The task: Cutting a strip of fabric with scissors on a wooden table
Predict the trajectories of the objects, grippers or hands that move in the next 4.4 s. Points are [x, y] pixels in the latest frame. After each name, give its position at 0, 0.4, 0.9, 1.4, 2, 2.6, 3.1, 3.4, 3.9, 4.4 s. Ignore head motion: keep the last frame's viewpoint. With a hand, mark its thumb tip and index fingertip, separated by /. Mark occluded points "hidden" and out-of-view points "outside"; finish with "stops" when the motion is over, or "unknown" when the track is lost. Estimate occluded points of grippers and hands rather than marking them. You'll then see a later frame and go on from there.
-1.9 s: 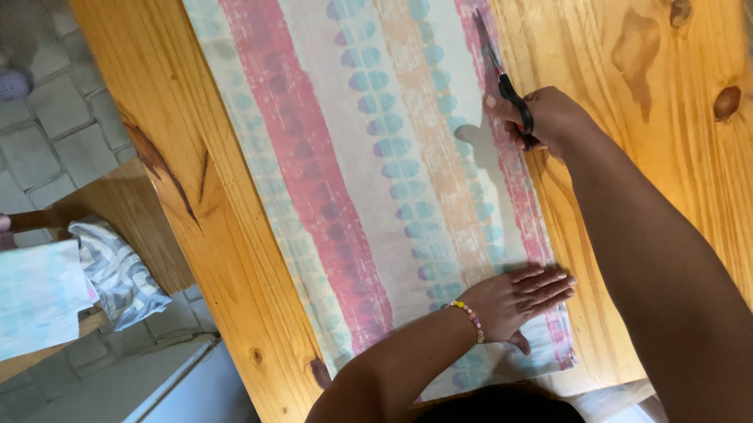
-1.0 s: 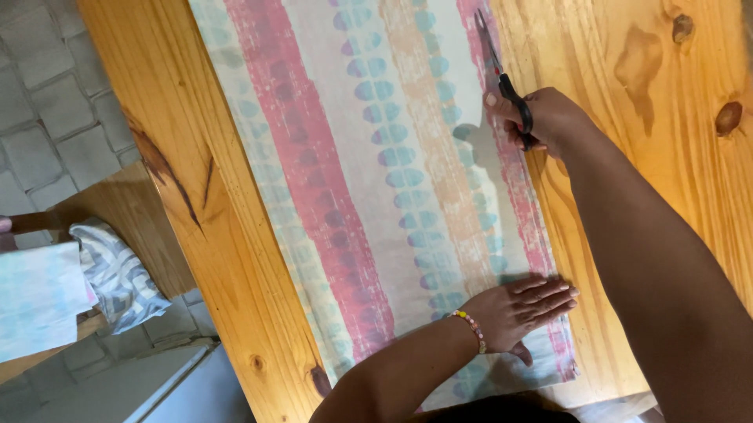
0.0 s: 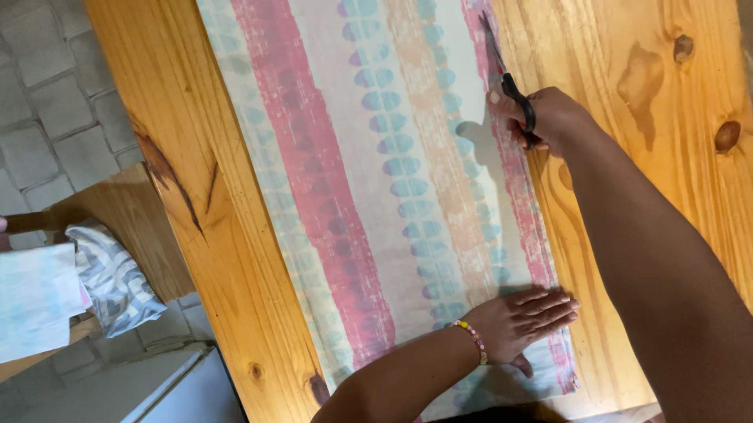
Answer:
scissors with black and red handles: [505, 73] [503, 66] [502, 60] [501, 53] [497, 46] [495, 36] [494, 28] [493, 23] [496, 18] [495, 12]
left hand: [533, 388]/[573, 315] [534, 387]/[572, 314] [535, 387]/[571, 314] [535, 388]/[572, 314] [536, 386]/[572, 314] [535, 386]/[572, 315] [536, 389]/[573, 315] [533, 390]/[572, 315] [551, 324]/[577, 317] [555, 327]/[580, 315]
right hand: [487, 96]/[514, 133] [484, 88]/[515, 126] [484, 83]/[513, 120] [481, 74]/[515, 116] [478, 68]/[507, 109] [478, 59]/[503, 98] [477, 49]/[503, 90] [474, 45]/[507, 89] [477, 39]/[506, 80] [478, 35]/[507, 73]

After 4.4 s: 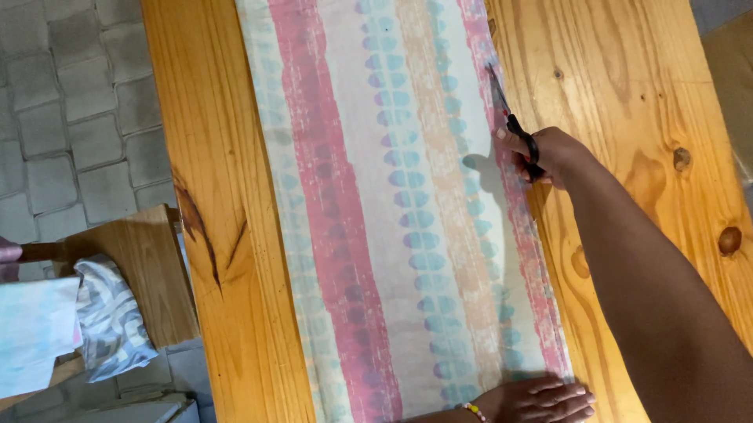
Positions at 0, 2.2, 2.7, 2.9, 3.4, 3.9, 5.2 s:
scissors with black and red handles: [509, 114] [491, 83] [489, 79] [491, 77] [545, 150] [725, 326] hidden
right hand: [494, 131]/[519, 165] [487, 107]/[509, 140] [483, 104]/[503, 135] [484, 106]/[505, 136] [531, 195]/[582, 218] [613, 277]/[677, 279] outside

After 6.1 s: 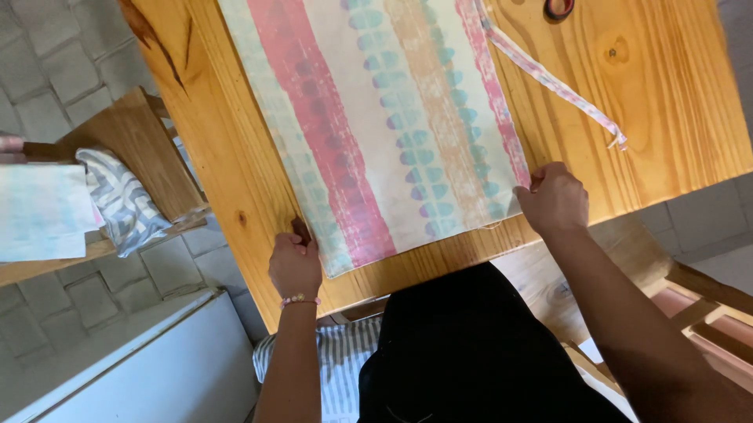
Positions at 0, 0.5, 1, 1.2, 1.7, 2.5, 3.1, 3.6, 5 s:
pastel striped fabric piece: [382, 88] [394, 121] [414, 114] [416, 109] [381, 58] [348, 1] outside outside outside
left hand: [313, 244]/[300, 244] [310, 240]/[310, 245] [323, 239]/[321, 248] [314, 243]/[321, 249] [326, 257]/[317, 274] [329, 208]/[324, 212] [296, 158]/[284, 174] outside outside
right hand: [520, 193]/[538, 182] [521, 188]/[526, 186] [513, 185]/[533, 194] [517, 179]/[530, 182] [514, 204]/[527, 205] [492, 158]/[499, 160] [567, 20]/[564, 32] outside outside

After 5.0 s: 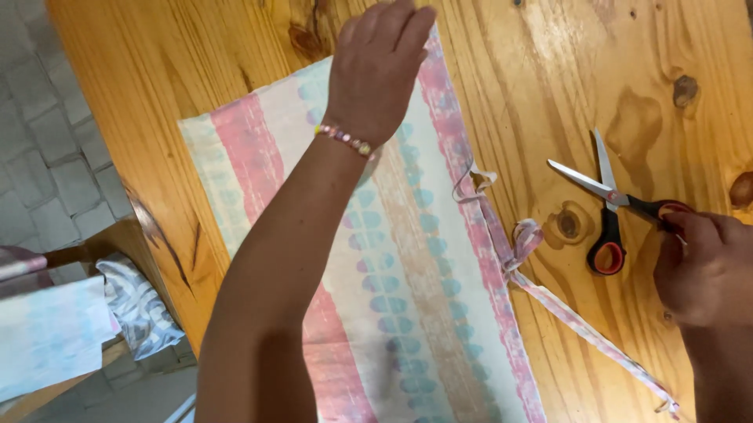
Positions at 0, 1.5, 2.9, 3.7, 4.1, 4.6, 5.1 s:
scissors with black and red handles: [615, 199] [622, 196] [496, 230] [500, 214] [485, 203] [485, 197] [488, 197]
pastel striped fabric piece: [367, 288] [372, 273] stops
thin pink fabric strip: [524, 282] [519, 260] [557, 204] stops
left hand: [415, 45]/[424, 27] [468, 181]/[477, 193] [435, 190]/[446, 129] [449, 250]/[446, 235] [461, 280]/[467, 258] [456, 223]/[439, 157] [466, 220]/[442, 137]
right hand: [673, 227]/[670, 207] [623, 241]/[667, 203] [502, 276]/[521, 278] [502, 260]/[517, 262] [488, 253]/[505, 247] [482, 240]/[505, 243] [485, 241]/[501, 247]

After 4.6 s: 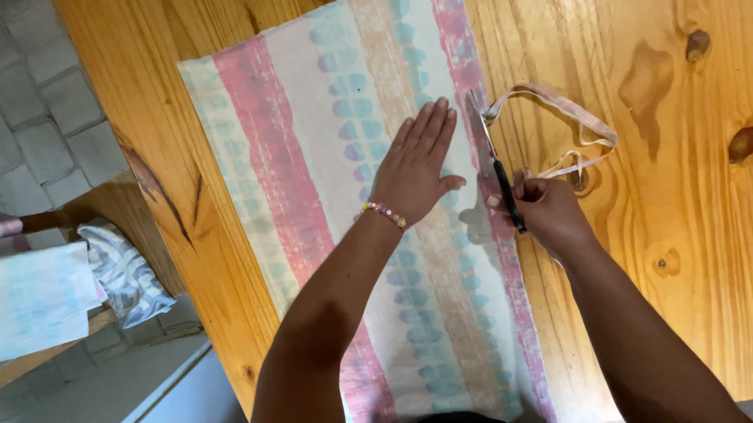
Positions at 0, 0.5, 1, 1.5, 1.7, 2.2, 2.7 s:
scissors with black and red handles: [494, 157] [496, 159] [493, 154] [495, 149] [493, 145] [491, 140] [490, 135]
left hand: [466, 183]/[452, 114] [476, 180]/[456, 93] [477, 178]/[459, 94] [479, 179]/[459, 94] [480, 172]/[460, 94] stops
right hand: [490, 200]/[512, 203] [492, 203]/[508, 208] [482, 196]/[503, 205] [484, 189]/[507, 203] [481, 184]/[507, 196] [477, 177]/[501, 195] [474, 169]/[500, 191]

